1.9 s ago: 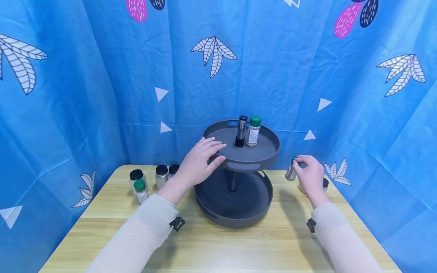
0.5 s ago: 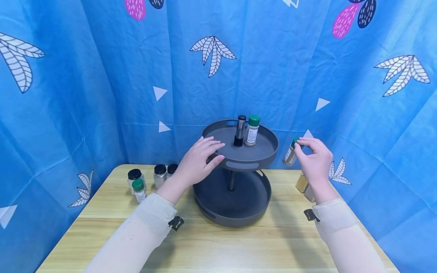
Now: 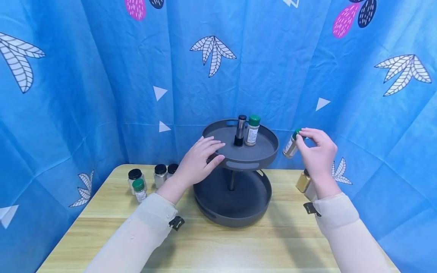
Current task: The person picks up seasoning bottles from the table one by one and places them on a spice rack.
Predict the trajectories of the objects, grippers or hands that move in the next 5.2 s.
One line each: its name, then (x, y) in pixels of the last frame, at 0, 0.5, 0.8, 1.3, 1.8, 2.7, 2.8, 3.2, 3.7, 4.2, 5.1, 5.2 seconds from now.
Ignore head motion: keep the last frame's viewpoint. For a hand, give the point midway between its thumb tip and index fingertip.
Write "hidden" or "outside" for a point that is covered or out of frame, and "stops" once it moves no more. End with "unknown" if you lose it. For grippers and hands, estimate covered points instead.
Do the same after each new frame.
green-capped spice bottle with brown powder: (292, 143) (291, 134) (290, 130) (282, 126) (274, 126) (267, 133) stops
right hand: (298, 131) (297, 121) (295, 116) (288, 111) (277, 113) (268, 119) (267, 120) (266, 121) (265, 121) (265, 121) (267, 123) (268, 124)

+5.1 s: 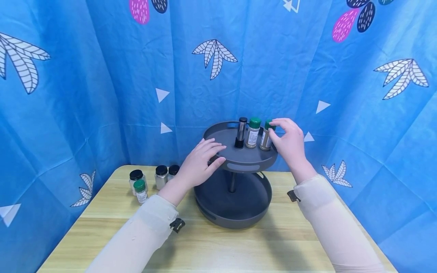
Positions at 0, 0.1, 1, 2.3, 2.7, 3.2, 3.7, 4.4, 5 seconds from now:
right hand: (267, 125) (268, 126) (277, 135) (290, 155) (291, 162) (296, 166) (301, 170) (309, 173) (315, 175)

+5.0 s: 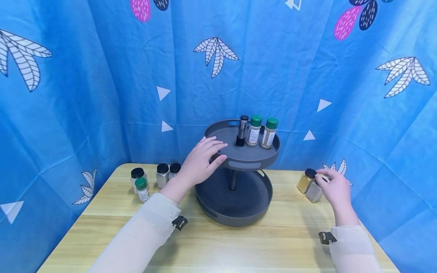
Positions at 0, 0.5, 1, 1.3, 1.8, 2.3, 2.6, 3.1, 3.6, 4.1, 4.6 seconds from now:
right hand: (316, 173) (318, 173) (318, 175) (317, 177) (315, 178) stops

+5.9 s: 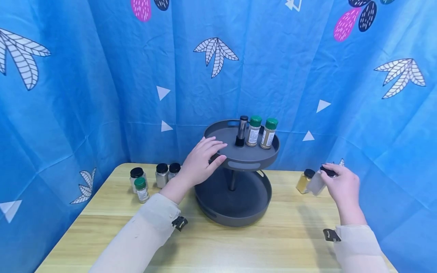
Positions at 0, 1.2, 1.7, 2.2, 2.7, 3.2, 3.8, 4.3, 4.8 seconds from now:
black-capped square jar with gray powder: (318, 181) (310, 166) (309, 159) (303, 154) (298, 147) (293, 140) (281, 135) (272, 133) (266, 137)
right hand: (322, 168) (313, 152) (312, 144) (306, 138) (302, 129) (296, 122) (284, 117) (273, 116) (266, 120)

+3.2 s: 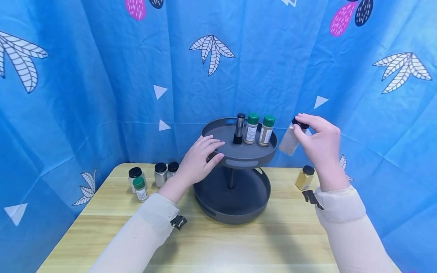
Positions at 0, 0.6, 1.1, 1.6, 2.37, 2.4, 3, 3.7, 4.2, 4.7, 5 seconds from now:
black-capped square jar with gray powder: (292, 137) (279, 132) (270, 131) (264, 135) stops
right hand: (294, 118) (282, 114) (271, 113) (264, 118) (258, 122) (258, 122) (258, 123) (259, 123) (266, 125) (276, 130) (283, 134)

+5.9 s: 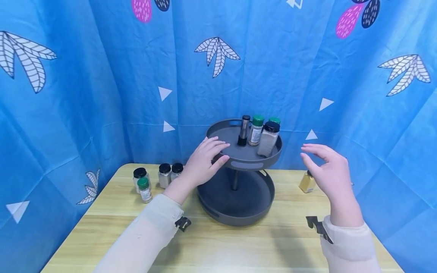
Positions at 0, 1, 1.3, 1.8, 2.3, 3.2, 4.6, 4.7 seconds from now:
right hand: (300, 151) (306, 161) (306, 163) (307, 166) (306, 166) (309, 166) stops

